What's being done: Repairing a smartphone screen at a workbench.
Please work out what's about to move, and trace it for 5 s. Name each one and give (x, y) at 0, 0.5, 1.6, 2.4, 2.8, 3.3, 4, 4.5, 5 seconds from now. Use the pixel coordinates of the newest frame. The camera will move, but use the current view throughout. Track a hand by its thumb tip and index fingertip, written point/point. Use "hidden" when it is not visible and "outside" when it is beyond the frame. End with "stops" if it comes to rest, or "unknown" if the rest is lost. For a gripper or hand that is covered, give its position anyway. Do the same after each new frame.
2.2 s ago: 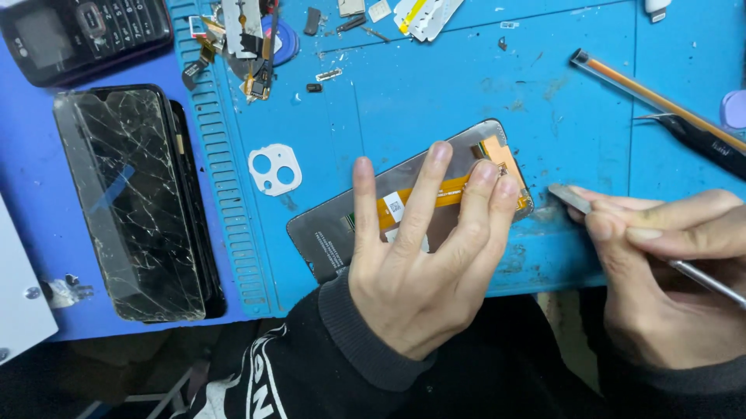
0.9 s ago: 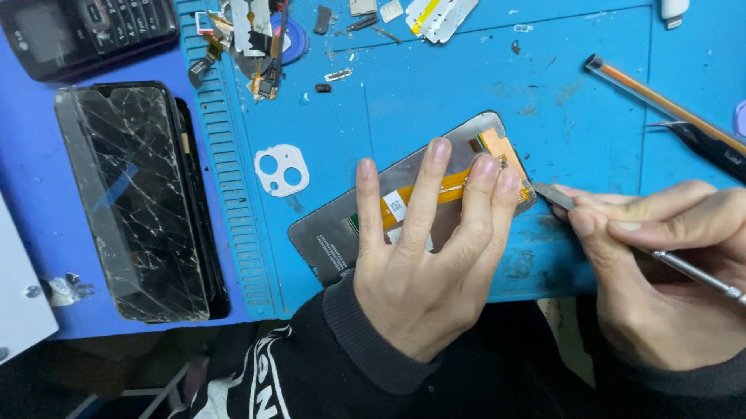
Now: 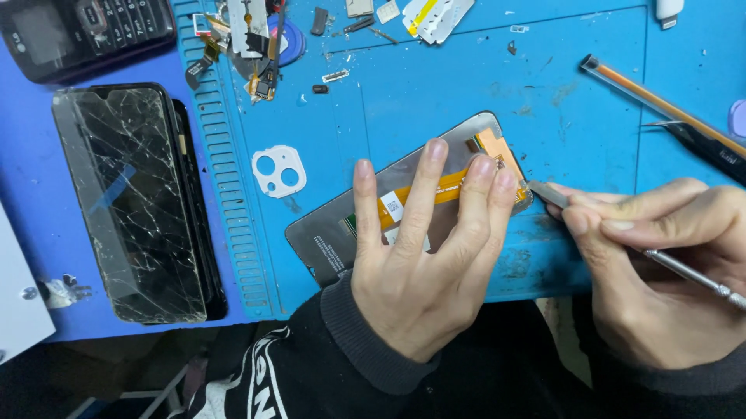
phone display panel with orange flex cable: (408, 200) (404, 199) (407, 204) (410, 207) (417, 223) (390, 207) (429, 224) (416, 229) (417, 227)
metal scraper knife: (655, 254) (649, 254) (653, 250) (692, 249) outside (718, 186) (582, 184) (643, 172) (604, 213)
left hand: (482, 224)/(494, 181) (478, 224)/(496, 180) (484, 226)/(497, 182) (499, 260)/(505, 186) (488, 285)/(471, 170) (472, 254)/(417, 126) (495, 288)/(440, 180) (465, 269)/(464, 130) (471, 268)/(469, 136)
right hand: (575, 200)/(619, 230) (571, 201)/(621, 228) (573, 204)/(621, 229) (667, 222)/(668, 237) outside/(713, 253) (668, 186)/(659, 161) (568, 201)/(567, 192) (604, 189)/(608, 194) (567, 223)/(575, 214)

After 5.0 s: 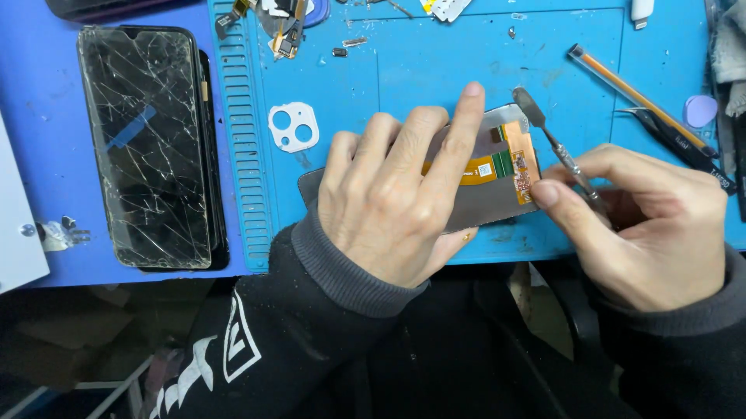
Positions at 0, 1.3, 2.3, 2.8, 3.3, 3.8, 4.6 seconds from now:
phone display panel with orange flex cable: (422, 180) (398, 154) (437, 226) (462, 254) (452, 246) (457, 243) (455, 250)
metal scraper knife: (577, 175) (712, 137) (644, 174) (643, 170) (602, 177) (602, 167) (606, 174)
left hand: (466, 220)/(477, 88) (460, 189)/(449, 51) (384, 292)/(417, 250) (468, 265)/(503, 218) (475, 250)/(485, 217) (470, 239)/(485, 204) (473, 237)/(476, 212)
right hand: (548, 183)/(554, 177) (686, 154)/(655, 168) (621, 164)/(647, 150) (591, 164)/(621, 164) (565, 171)/(569, 179) (578, 163)/(584, 170) (562, 169)/(581, 175)

